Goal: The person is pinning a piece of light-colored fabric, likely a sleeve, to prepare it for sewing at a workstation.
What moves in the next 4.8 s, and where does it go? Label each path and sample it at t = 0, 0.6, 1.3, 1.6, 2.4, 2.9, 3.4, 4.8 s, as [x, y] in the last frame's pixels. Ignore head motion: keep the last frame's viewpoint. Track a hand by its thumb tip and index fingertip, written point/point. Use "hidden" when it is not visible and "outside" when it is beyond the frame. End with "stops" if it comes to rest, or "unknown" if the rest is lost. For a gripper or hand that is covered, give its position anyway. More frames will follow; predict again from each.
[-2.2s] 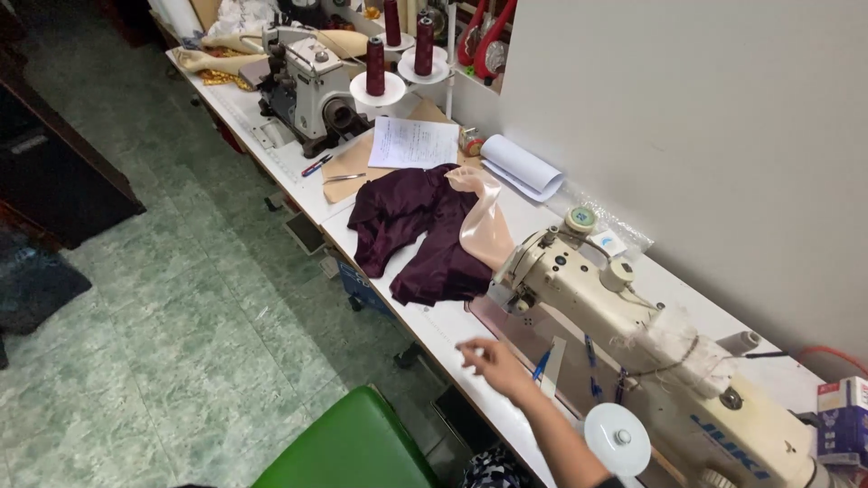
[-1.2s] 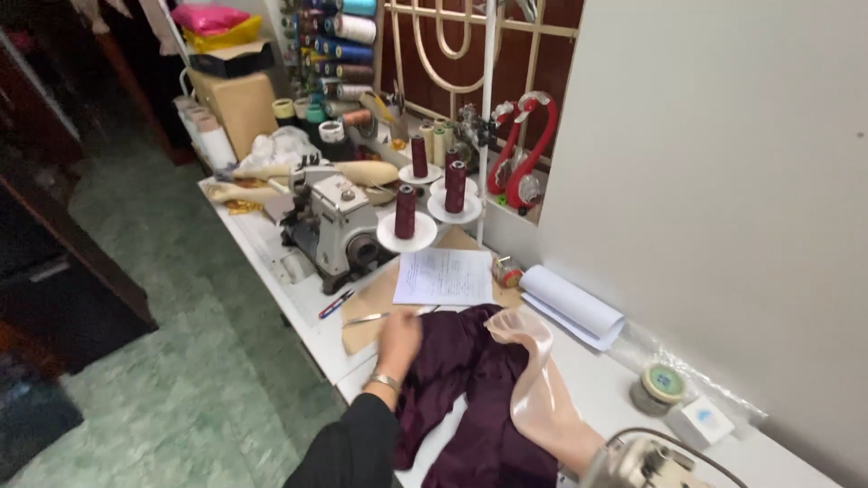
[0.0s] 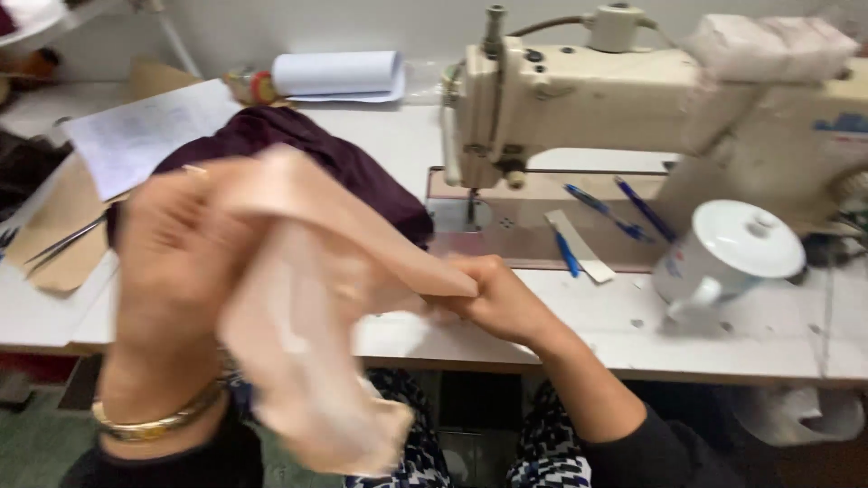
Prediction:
peach sheer fabric sleeve: [325, 264] [441, 257] [414, 256] [420, 254] [394, 258] [380, 254] [383, 252] [388, 249]
blue-handled seam ripper: [566, 252] [566, 252] [566, 252] [554, 238] [485, 344] [459, 346] [482, 295] hidden
left hand: [276, 197]/[294, 208] [385, 212]/[374, 177] [469, 321]/[459, 323] [480, 327]/[471, 317] [378, 346]/[389, 334] [376, 349]/[365, 321] [404, 322]/[400, 288] [425, 331]/[422, 299]
right hand: [434, 294]/[439, 301] [582, 282]/[574, 280] [569, 250]/[563, 245] [566, 250]/[557, 240] [467, 351]/[451, 329] [436, 349]/[433, 340] [475, 302]/[458, 287] [447, 340]/[432, 315]

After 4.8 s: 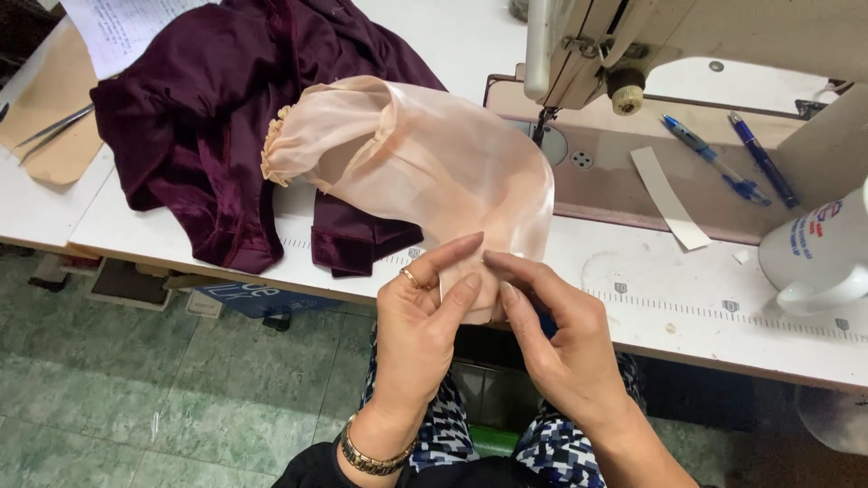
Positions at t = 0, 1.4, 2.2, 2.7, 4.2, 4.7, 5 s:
blue-handled seam ripper: hidden [520, 291] [532, 315] stops

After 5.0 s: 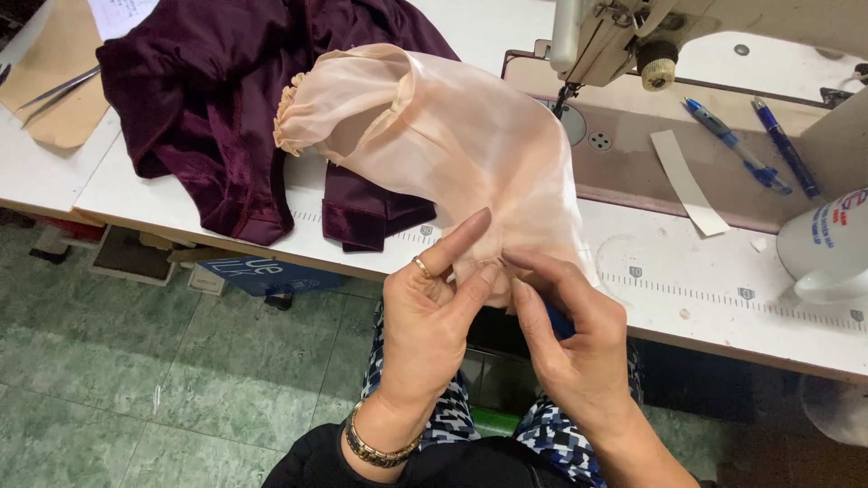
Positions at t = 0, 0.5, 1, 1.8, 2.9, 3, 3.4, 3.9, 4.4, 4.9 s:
blue-handled seam ripper: [548, 309] [562, 289] [577, 269] [548, 310] stops
left hand: [497, 268]/[486, 214] [511, 277]/[508, 235] [512, 280]/[503, 232] [501, 274]/[496, 227] [500, 277]/[497, 232] [499, 276]/[494, 231] [498, 274]/[494, 228] [500, 274]/[496, 228] [501, 276]/[497, 230] [505, 280]/[504, 234]
right hand: [517, 287]/[510, 256] [526, 278]/[513, 255] [584, 243]/[541, 245] [517, 287]/[506, 255] [515, 289]/[507, 256] [514, 290]/[507, 256] [513, 294]/[506, 253] [512, 292]/[506, 254] stops

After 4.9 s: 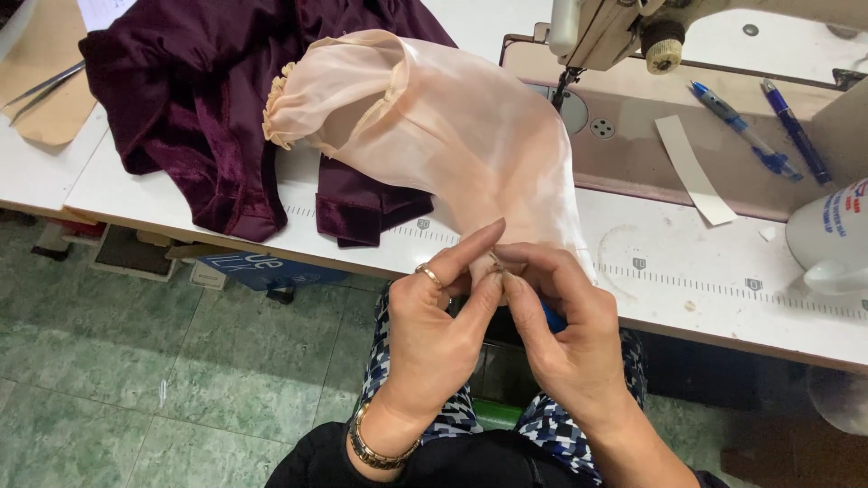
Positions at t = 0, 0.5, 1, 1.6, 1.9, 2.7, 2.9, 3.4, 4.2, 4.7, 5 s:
blue-handled seam ripper: [547, 309] hidden hidden [567, 315] [567, 315] [567, 314] [567, 315] [531, 261] [579, 317] stops
left hand: [501, 274]/[499, 227] [509, 276]/[499, 231] [511, 276]/[488, 219] [513, 274]/[494, 216] [514, 274]/[498, 218] [514, 276]/[501, 225] [517, 277]/[504, 226] [525, 284]/[517, 239] [515, 275]/[493, 220] [513, 276]/[494, 225] [517, 279]/[498, 226]
right hand: [509, 283]/[503, 254] [525, 270]/[505, 260] [557, 256]/[530, 243] [533, 284]/[526, 248] [532, 283]/[527, 246] [535, 283]/[526, 249] [534, 283]/[528, 250] [551, 260]/[522, 264] [542, 285]/[536, 245] stops

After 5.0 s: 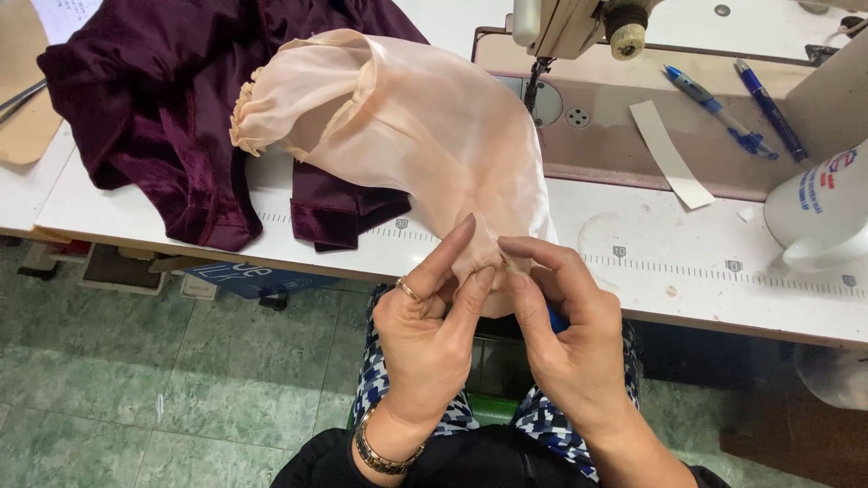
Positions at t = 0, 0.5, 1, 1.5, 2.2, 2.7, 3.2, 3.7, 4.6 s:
blue-handled seam ripper: [549, 312] [552, 313] [554, 314] [557, 316] [615, 251] [561, 318] [560, 317] [559, 319] hidden
left hand: [489, 277]/[468, 225] [505, 288]/[491, 238] [482, 276]/[467, 226] [486, 277]/[471, 229] [482, 280]/[470, 231] [483, 278]/[476, 232] [485, 280]/[478, 232] [482, 280]/[474, 233] [508, 289]/[495, 243]
right hand: [511, 278]/[504, 247] [541, 251]/[522, 259] [523, 283]/[514, 248] [517, 284]/[510, 248] [591, 248]/[569, 241] [526, 289]/[516, 251] [523, 286]/[514, 254] [521, 289]/[511, 252] [564, 251]/[526, 258]

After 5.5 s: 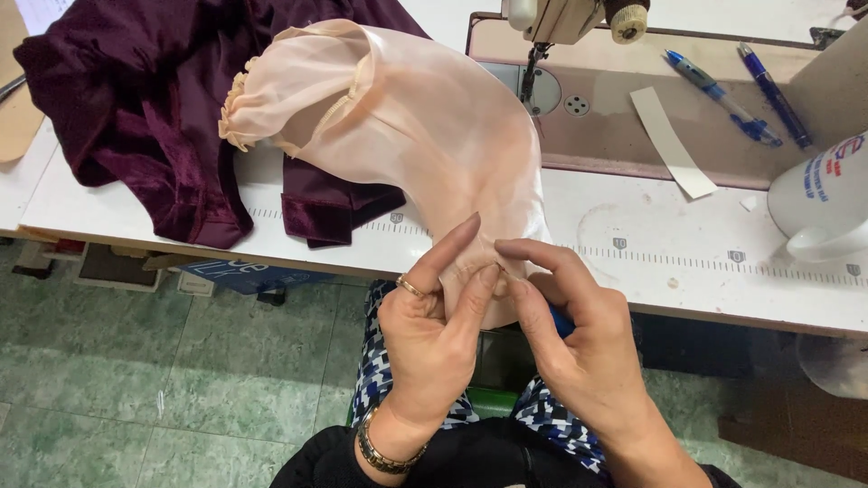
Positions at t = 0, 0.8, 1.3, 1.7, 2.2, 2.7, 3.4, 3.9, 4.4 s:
peach sheer fabric sleeve: [423, 126] [423, 126] [421, 126] [424, 130] [417, 137] [406, 140] [415, 134] stops
blue-handled seam ripper: hidden [598, 292] [578, 261] [577, 296] [597, 254] [578, 232] [547, 291] [545, 292] [516, 281]
left hand: [493, 272]/[472, 225] [496, 280]/[476, 228] [491, 279]/[486, 238] [493, 278]/[473, 226] [490, 273]/[493, 255] [461, 262]/[491, 245] [474, 263]/[470, 222] stops
right hand: [515, 286]/[504, 250] [557, 258]/[546, 247] [540, 252]/[550, 256] [524, 304]/[537, 271] [547, 247]/[545, 240] [538, 215]/[527, 228] [519, 277]/[502, 261] [515, 278]/[499, 265] [508, 280]/[499, 270]

